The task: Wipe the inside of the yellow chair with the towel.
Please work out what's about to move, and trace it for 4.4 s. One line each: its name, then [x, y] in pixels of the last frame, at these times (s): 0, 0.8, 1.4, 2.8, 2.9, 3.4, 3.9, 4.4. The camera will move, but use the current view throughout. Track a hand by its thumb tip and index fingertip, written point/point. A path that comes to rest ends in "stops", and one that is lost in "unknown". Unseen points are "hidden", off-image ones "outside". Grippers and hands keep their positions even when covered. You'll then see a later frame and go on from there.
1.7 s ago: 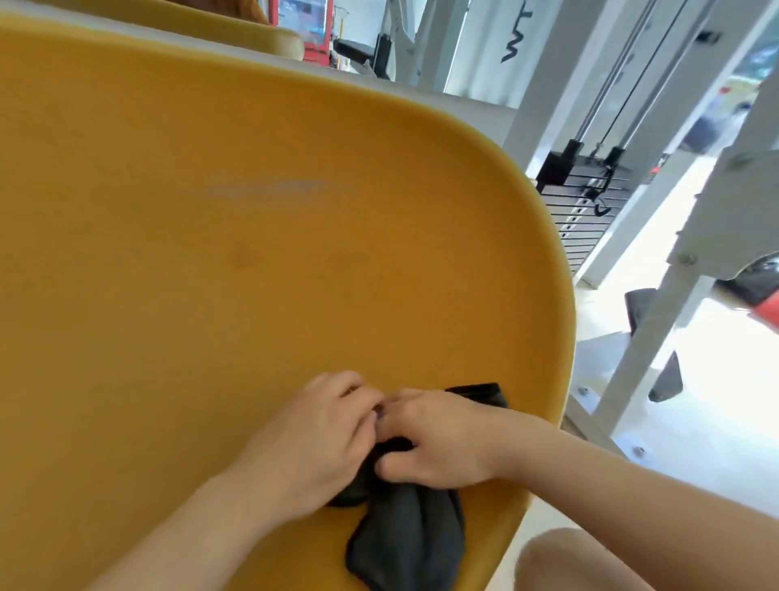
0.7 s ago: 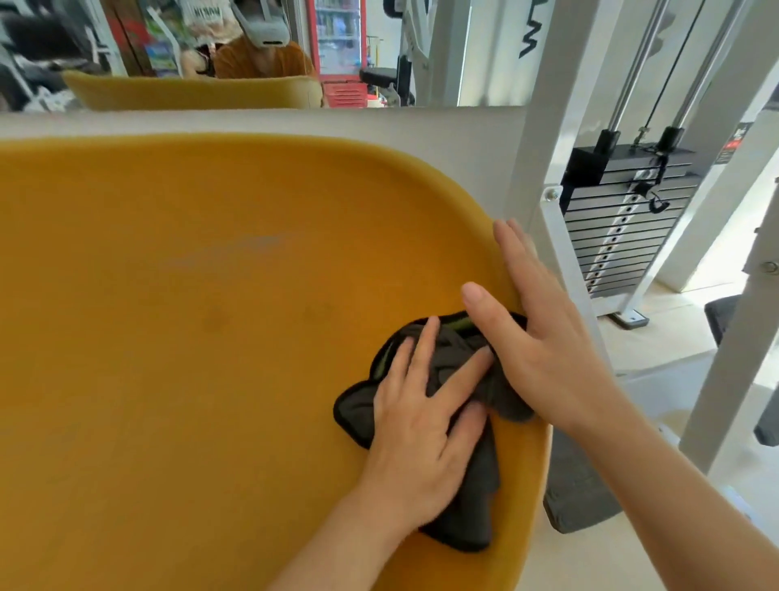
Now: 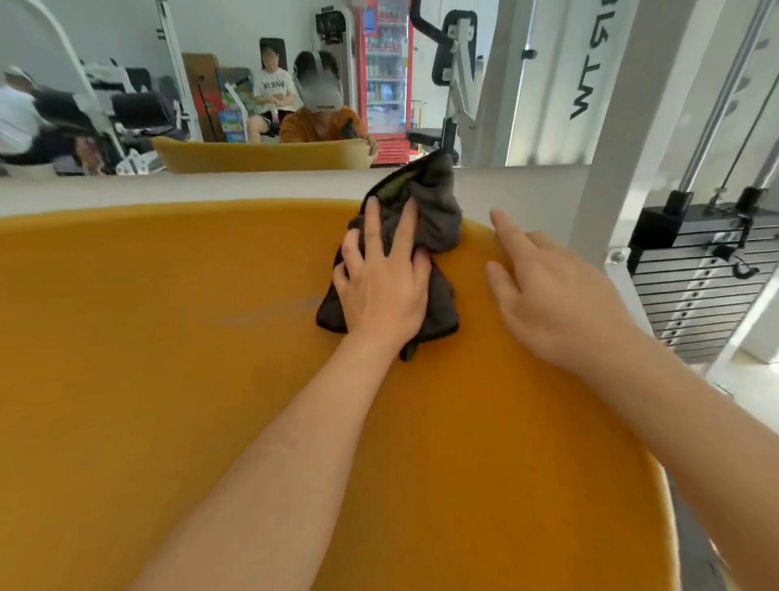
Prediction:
dark gray and green towel: [399, 250] [323, 344] [297, 428] outside [65, 497] outside outside outside
left hand: [421, 249]/[404, 205] [344, 330]/[326, 294] [322, 408]/[338, 369] outside outside outside outside outside
right hand: [485, 258]/[490, 197] [426, 249]/[435, 187] [431, 284]/[449, 214] outside [67, 498]/[32, 469] outside outside outside

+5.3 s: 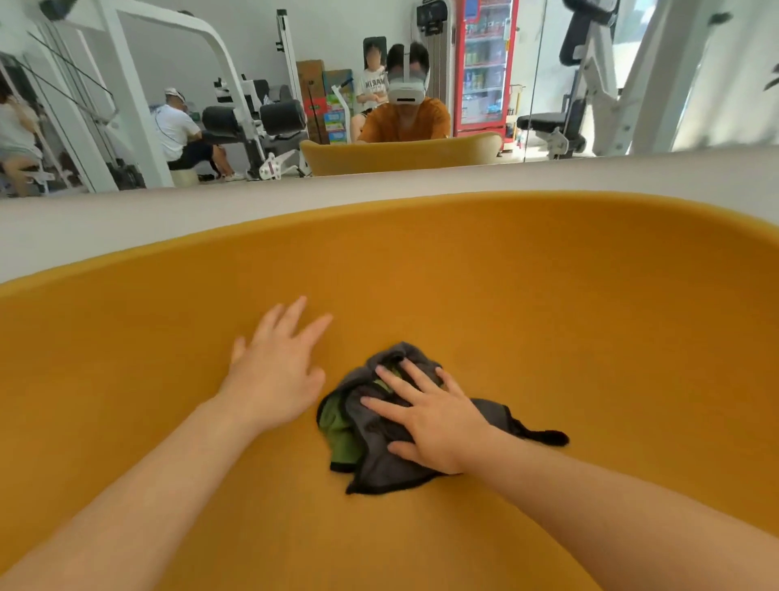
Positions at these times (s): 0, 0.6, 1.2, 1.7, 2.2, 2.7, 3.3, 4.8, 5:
dark gray and green towel: [396, 426] [513, 557] outside outside outside outside [610, 392] [411, 418] [415, 424]
left hand: [322, 361]/[329, 302] [405, 541]/[392, 475] outside/[598, 568] outside outside/[730, 393] outside/[757, 351] [631, 383]/[607, 362] [328, 417]/[307, 375] [293, 271]/[276, 222]
right hand: [385, 440]/[363, 390] [516, 554]/[485, 497] outside/[616, 488] outside outside outside outside/[752, 281] [364, 417]/[356, 392] [361, 421]/[351, 406]

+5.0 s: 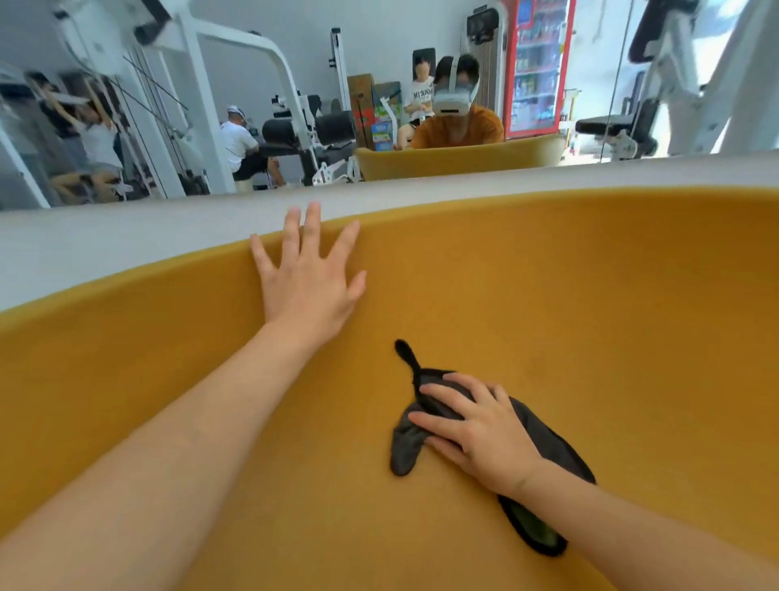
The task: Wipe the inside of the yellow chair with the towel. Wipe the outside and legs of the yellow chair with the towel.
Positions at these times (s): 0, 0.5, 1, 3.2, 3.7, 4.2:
dark gray and green towel: [487, 439] [424, 254] [615, 260] outside hidden hidden
yellow plastic chair: [402, 414] [402, 414] [402, 414] outside hidden hidden
left hand: [365, 270]/[349, 219] [346, 234]/[336, 205] [351, 239]/[340, 204] unknown
right hand: [428, 432]/[416, 414] [380, 201]/[376, 184] [610, 213]/[617, 176] outside unknown

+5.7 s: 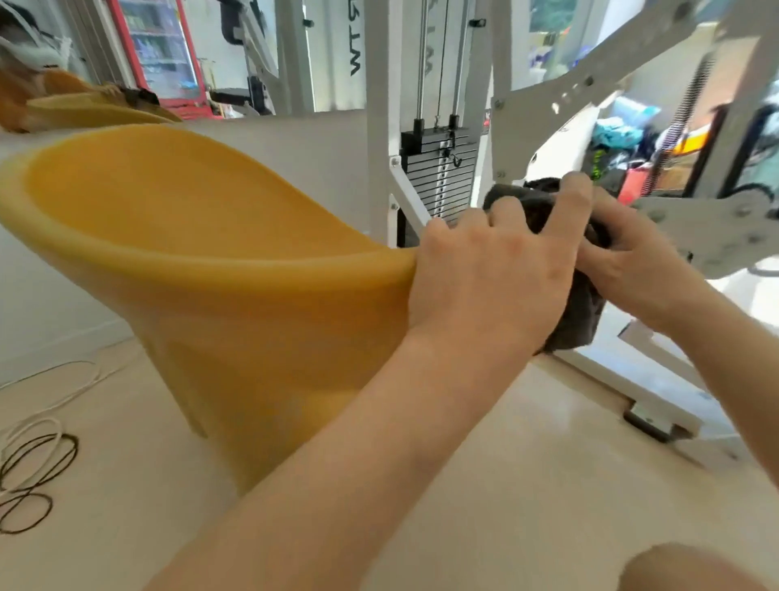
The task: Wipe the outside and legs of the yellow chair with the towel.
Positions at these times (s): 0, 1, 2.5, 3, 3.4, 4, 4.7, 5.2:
dark gray and green towel: [566, 262] [583, 249] [619, 318] [656, 366] [643, 270] [584, 257] [594, 282] [547, 321]
yellow plastic chair: [256, 299] [597, 275] [601, 293] [601, 293] [601, 293] [441, 315] [369, 334] [339, 331]
left hand: [556, 238]/[569, 165] [593, 200]/[559, 205] [548, 354]/[539, 357] [643, 316]/[628, 303] [594, 207]/[572, 191] [539, 197]/[540, 195] [557, 217]/[547, 190] [564, 214]/[572, 178]
right hand: [541, 227]/[523, 205] [599, 209]/[600, 177] [612, 262]/[621, 241] [693, 309]/[667, 267] [642, 237]/[675, 190] [601, 231]/[607, 186] [566, 277]/[617, 221] [546, 299]/[597, 253]

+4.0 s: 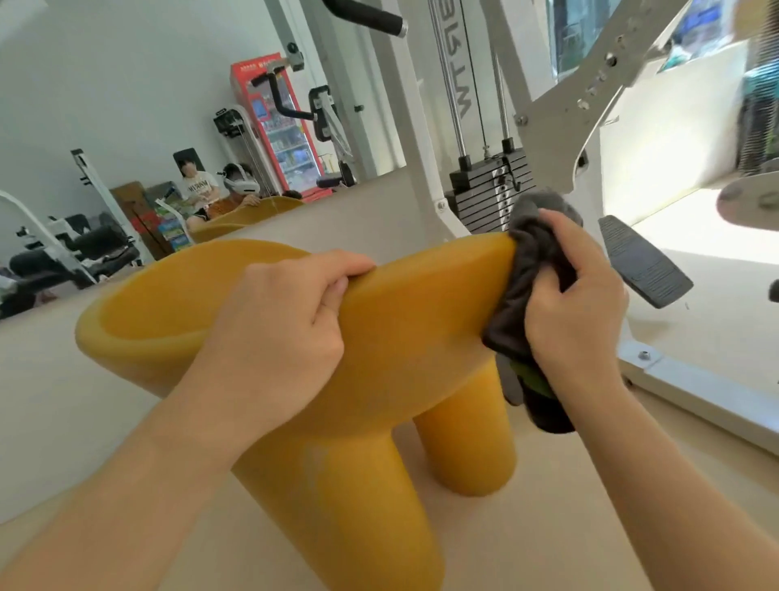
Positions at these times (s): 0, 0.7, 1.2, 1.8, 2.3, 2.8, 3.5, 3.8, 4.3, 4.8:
dark gray and green towel: [529, 305] [458, 355] [460, 399] [464, 311] [210, 378] [144, 402] [139, 394] [163, 412] [257, 390] [450, 357]
yellow plastic chair: [335, 396] [330, 407] [336, 397] [349, 387] [349, 387] [342, 386] [319, 379] [324, 399] [292, 399] [318, 425]
left hand: [345, 268]/[382, 257] [363, 289]/[386, 251] [412, 274]/[434, 224] [245, 364]/[246, 304] [132, 404]/[94, 357] [94, 389]/[61, 325] [95, 367]/[88, 316] [85, 394]/[106, 328] [201, 383]/[208, 268] [273, 357]/[313, 305]
right hand: [546, 268]/[536, 210] [430, 350]/[463, 275] [476, 366]/[505, 306] [471, 324]/[437, 265] [158, 366]/[146, 388] [85, 379]/[115, 397] [99, 366]/[95, 361] [145, 367]/[141, 376] [257, 329]/[221, 346] [477, 321]/[427, 253]

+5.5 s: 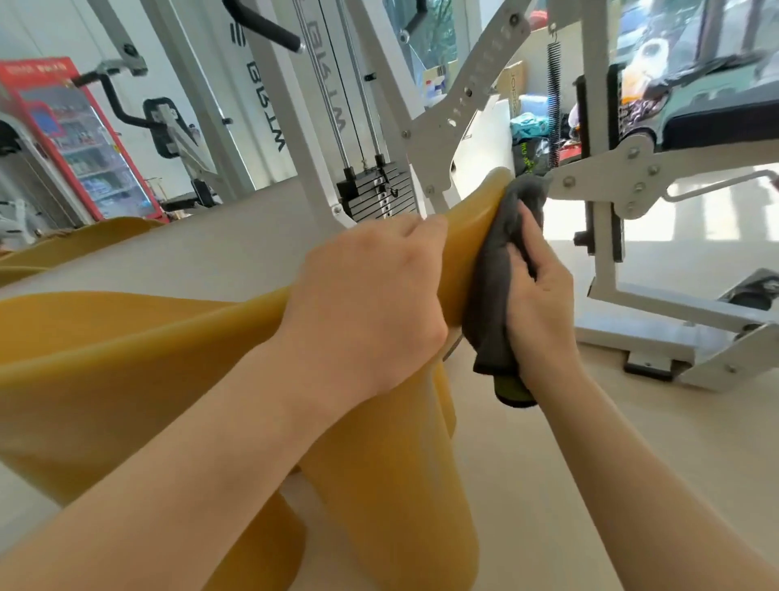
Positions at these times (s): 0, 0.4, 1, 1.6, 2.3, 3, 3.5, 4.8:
dark gray and green towel: [499, 286] [495, 316] [520, 297] [476, 334] [439, 439] [435, 488] [449, 525] [229, 369]
yellow plastic chair: [292, 402] [329, 383] [337, 369] [346, 379] [309, 394] [307, 364] stops
left hand: [417, 269]/[442, 220] [450, 256]/[450, 213] [465, 241]/[460, 199] [451, 241]/[460, 195] [394, 269]/[414, 212] [372, 411]/[406, 374] [391, 432]/[430, 387] [80, 425]/[41, 359]
right hand: [508, 242]/[517, 202] [505, 253]/[504, 228] [488, 251]/[516, 196] [488, 282]/[505, 248] [434, 401]/[452, 353] [433, 427]/[451, 389] [466, 472]/[480, 443] [198, 405]/[132, 394]

